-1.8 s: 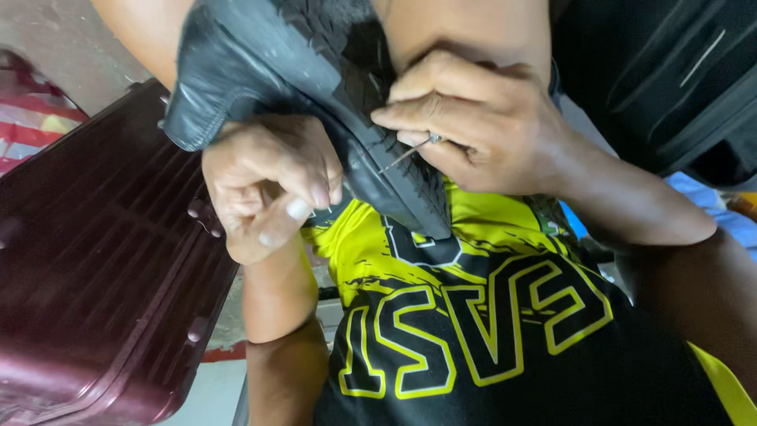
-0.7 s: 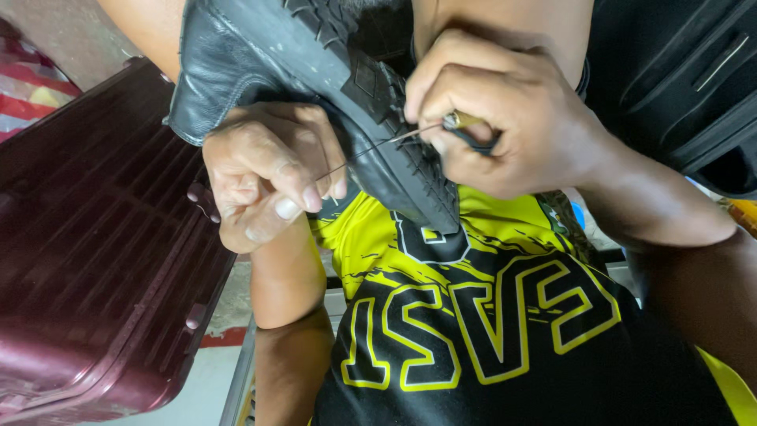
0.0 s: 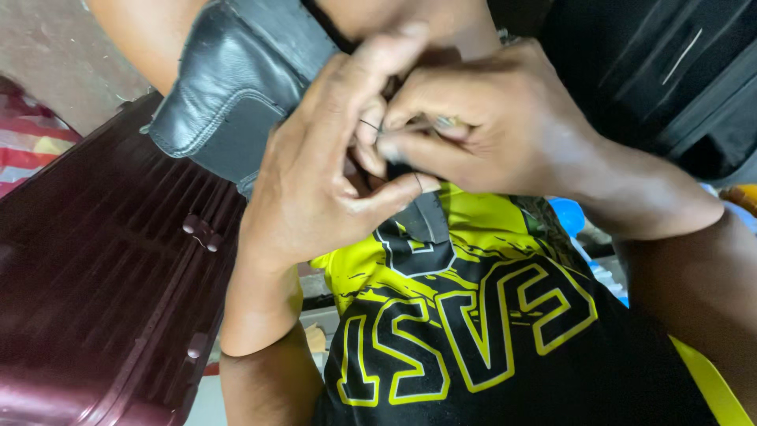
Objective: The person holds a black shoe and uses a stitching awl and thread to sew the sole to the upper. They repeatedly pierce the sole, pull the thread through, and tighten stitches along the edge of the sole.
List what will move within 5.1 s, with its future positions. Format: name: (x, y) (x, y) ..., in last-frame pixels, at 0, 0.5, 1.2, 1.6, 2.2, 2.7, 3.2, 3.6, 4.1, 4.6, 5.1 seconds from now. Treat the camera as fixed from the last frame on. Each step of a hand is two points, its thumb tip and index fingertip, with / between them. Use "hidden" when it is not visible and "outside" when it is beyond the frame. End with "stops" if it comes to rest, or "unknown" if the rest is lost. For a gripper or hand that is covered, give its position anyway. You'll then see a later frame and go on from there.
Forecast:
black leather boot: (278, 101) (260, 94) (297, 123) (304, 131) (298, 122) (319, 111) (306, 112) (297, 127) (307, 137) (311, 138) (304, 138)
stitching awl: (442, 122) (458, 107) (480, 86) (433, 113) (415, 105) (400, 107) (422, 115) (438, 123) (435, 119) (517, 28) (447, 49)
black thread: (371, 125) (441, 91) (424, 100) (406, 113) (390, 92) (225, 192) (330, 159) (415, 132) (416, 133) (423, 99) outside
left hand: (425, 188)/(399, 49) (424, 170)/(374, 3) (191, 179)/(193, 184) (306, 170)/(290, 135) (302, 177)/(299, 141) (233, 199)/(189, 222) (121, 188)/(134, 197) (294, 179)/(284, 148) (306, 186)/(289, 156) (306, 204)/(294, 157) (301, 182)/(288, 135)
right hand: (405, 127)/(410, 116) (582, 34)/(584, 3) (471, 113)/(443, 53) (395, 180)/(393, 98) (384, 184)/(381, 92) (381, 169)/(370, 75) (392, 178)/(390, 89) (417, 189)/(403, 88) (430, 172)/(413, 76) (467, 68)/(488, 89) (414, 83)/(447, 110)

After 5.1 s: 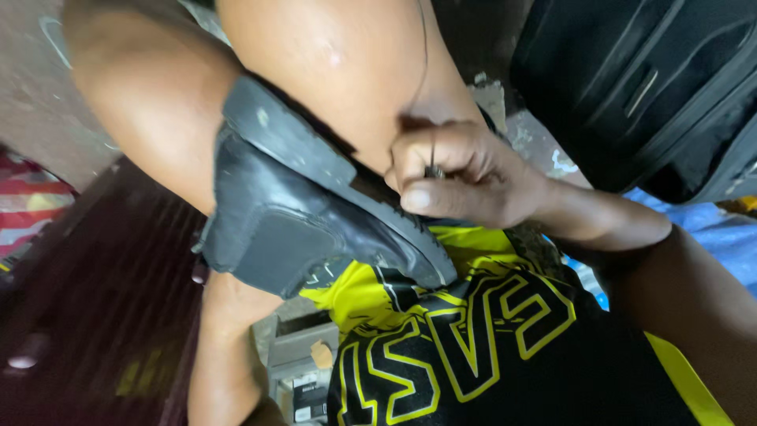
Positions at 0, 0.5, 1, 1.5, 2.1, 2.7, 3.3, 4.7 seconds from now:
black leather boot: (313, 207) (313, 203) (316, 231) (267, 229) (291, 186) (271, 159) (278, 153) (242, 138)
stitching awl: (433, 170) (468, 143) (445, 312) hidden hidden (348, 108) (340, 57) (289, 73)
black thread: (422, 71) (416, 99) (271, 239) (178, 329) (201, 291) (200, 268) (205, 256) (189, 255)
left hand: (315, 245)/(301, 210) (295, 259)/(297, 226) (343, 287)/(311, 223) (210, 281)/(200, 181) (277, 240)/(254, 169) (242, 204)/(256, 128) (243, 200)/(251, 121) (189, 179)/(206, 98)
right hand: (412, 204)/(436, 208) (430, 187)/(441, 194) (418, 335)/(417, 314) outside/(461, 13) (381, 4)/(382, 34) (300, 63)/(288, 84) (329, 6)/(304, 35) (304, 114)/(256, 49)

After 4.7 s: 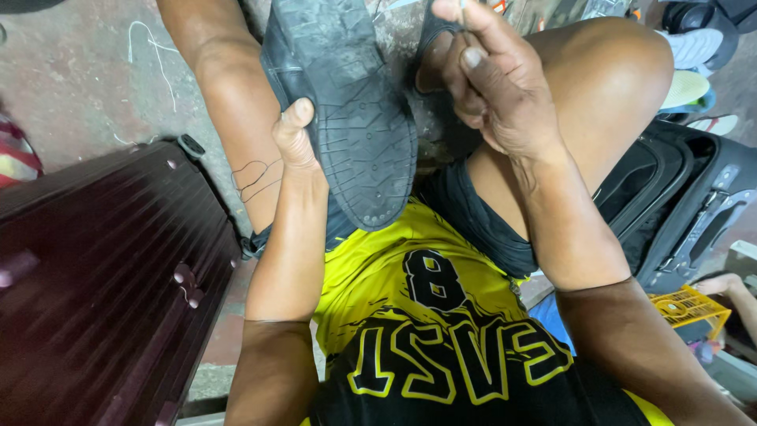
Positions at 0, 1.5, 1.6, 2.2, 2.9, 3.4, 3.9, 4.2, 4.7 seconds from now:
black leather boot: (345, 101) (325, 100) (319, 102) (311, 98) (313, 100) (312, 102) (308, 102) stops
stitching awl: (464, 30) (462, 114) (456, 109) (417, 79) hidden hidden (471, 103) (449, 94) (435, 97)
black thread: (254, 179) (243, 183) (242, 185) (231, 186) (231, 186) (229, 188) stops
left hand: (307, 105)/(336, 62) (291, 116)/(309, 60) (287, 118)/(306, 61) (278, 116)/(302, 60) (283, 113)/(301, 63) (280, 114)/(301, 64) (278, 117)/(296, 62) (278, 118)/(297, 62) (279, 111)/(303, 58)
right hand: (464, 54)/(444, 14) (441, 96)/(413, 29) (437, 104)/(403, 40) (420, 94)/(390, 46) (408, 86)/(389, 38) (435, 66)/(429, 10) (446, 89)/outside (424, 97)/(425, 38) (410, 87)/(391, 42)

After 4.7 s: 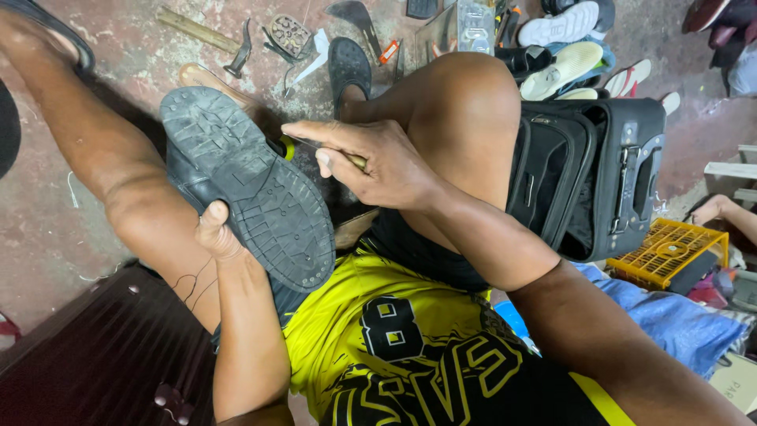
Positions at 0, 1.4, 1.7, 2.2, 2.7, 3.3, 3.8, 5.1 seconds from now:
black leather boot: (246, 186) (246, 187) (242, 188) (243, 187) (241, 187) (244, 187) (245, 192) (253, 217)
stitching awl: (345, 156) hidden hidden (338, 112) (317, 126) (313, 144) hidden hidden
left hand: (223, 204)/(234, 152) (173, 158)/(181, 101) (214, 200)/(228, 150) (220, 204)/(235, 161) (219, 206)/(232, 158) (220, 205)/(231, 153) (152, 204)/(162, 138) (221, 231)/(212, 169)
right hand: (321, 154)/(292, 126) (364, 116)/(334, 150) (341, 138)/(352, 181) (332, 124)/(317, 116) (323, 136)/(302, 121) (320, 155)/(290, 122) (333, 159)/(312, 135) outside

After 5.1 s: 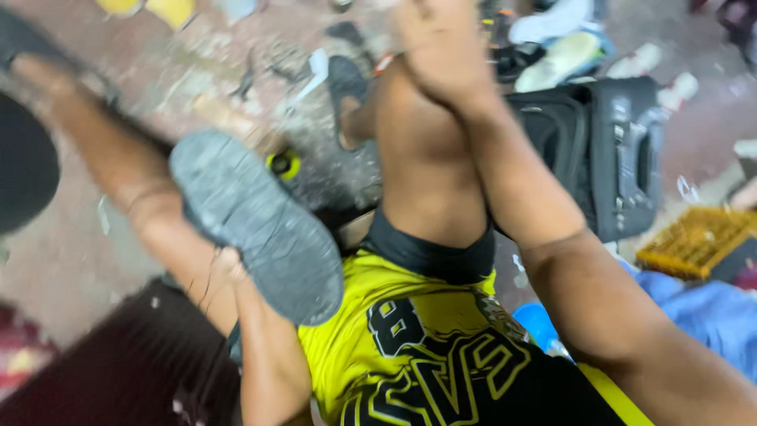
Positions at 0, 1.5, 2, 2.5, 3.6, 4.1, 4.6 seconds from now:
black leather boot: (257, 225) (224, 229) (268, 238) (337, 239) (309, 174) (320, 231) (317, 226)
stitching awl: hidden hidden hidden hidden (326, 10) (286, 35) (262, 38)
black thread: (207, 290) (177, 313) (212, 319) (256, 303) (231, 225) (214, 267) (206, 270)
left hand: (226, 238)/(218, 184) (185, 234)/(187, 181) (225, 248)/(250, 187) (310, 258)/(324, 196) (308, 209)/(314, 143) (296, 270)/(291, 188) (297, 269)/(280, 173)

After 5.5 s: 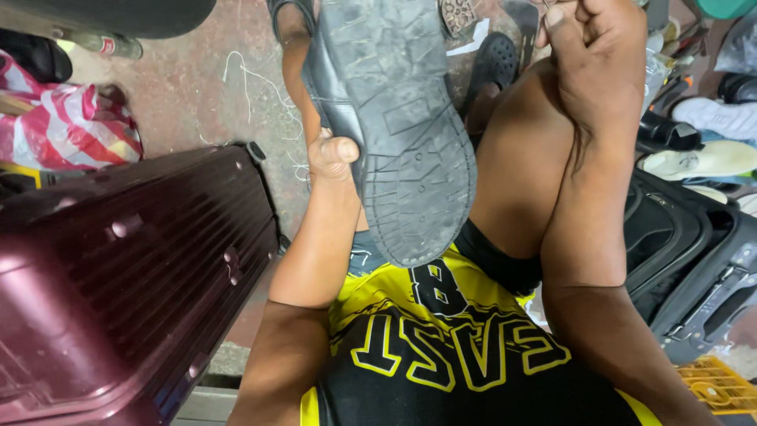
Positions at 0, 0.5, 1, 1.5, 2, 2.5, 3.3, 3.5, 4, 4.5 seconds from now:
black leather boot: (396, 118) (402, 129) (402, 132) (380, 143) (384, 141) (390, 153) (392, 151) (397, 150) (393, 152) (407, 186)
stitching awl: (549, 9) (529, 95) (388, 192) (377, 200) (394, 192) (409, 202) (422, 195) (428, 193) (423, 192) (441, 226)
black thread: hidden hidden (295, 172) (297, 179) (300, 187) (302, 194) (303, 193) (308, 196) (308, 198) (325, 210)
left hand: (378, 158)/(362, 52) (360, 162)/(364, 72) (364, 164)/(358, 70) (357, 176)/(333, 80) (367, 178)/(339, 89) (371, 183)/(338, 97) (387, 184)/(377, 126) (391, 183)/(384, 138) (388, 183)/(382, 135) (409, 227)/(401, 184)
right hand: (552, 13)/(544, 30) (542, 106)/(531, 96) (423, 204)/(398, 187) (411, 210)/(386, 197) (428, 207)/(404, 191) (446, 214)/(420, 199) (450, 214)/(430, 190) (455, 212)/(436, 187) (460, 212)/(436, 187) (480, 241)/(454, 222)

